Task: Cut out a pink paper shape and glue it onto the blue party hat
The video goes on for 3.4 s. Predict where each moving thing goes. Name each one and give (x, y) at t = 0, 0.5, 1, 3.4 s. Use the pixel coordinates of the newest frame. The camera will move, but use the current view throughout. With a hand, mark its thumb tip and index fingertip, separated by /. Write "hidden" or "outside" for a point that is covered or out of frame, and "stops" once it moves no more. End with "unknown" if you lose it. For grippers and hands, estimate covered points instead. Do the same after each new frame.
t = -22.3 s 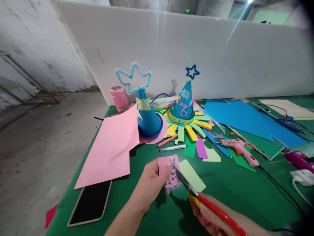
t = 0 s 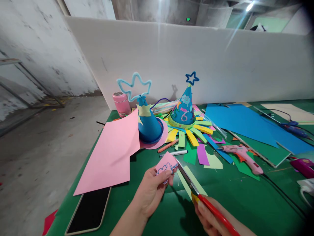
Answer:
small pink paper with blue drawing: (166, 165) (162, 167) (162, 169) (169, 159)
red and yellow handled scissors: (199, 195) (195, 199) (197, 200) (198, 205)
left hand: (172, 171)/(173, 171) (167, 166)/(167, 166) (169, 168)/(170, 168) (173, 165)/(174, 170)
right hand: (204, 203)/(203, 218) (200, 208)/(200, 222) (201, 210)/(199, 221) (205, 212)/(196, 229)

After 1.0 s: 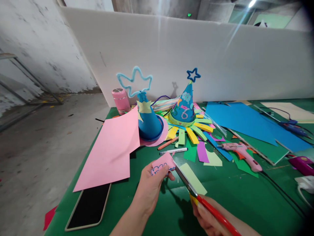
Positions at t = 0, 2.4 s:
small pink paper with blue drawing: (162, 166) (170, 156)
right hand: (201, 206)/(199, 216) (205, 208)/(196, 224)

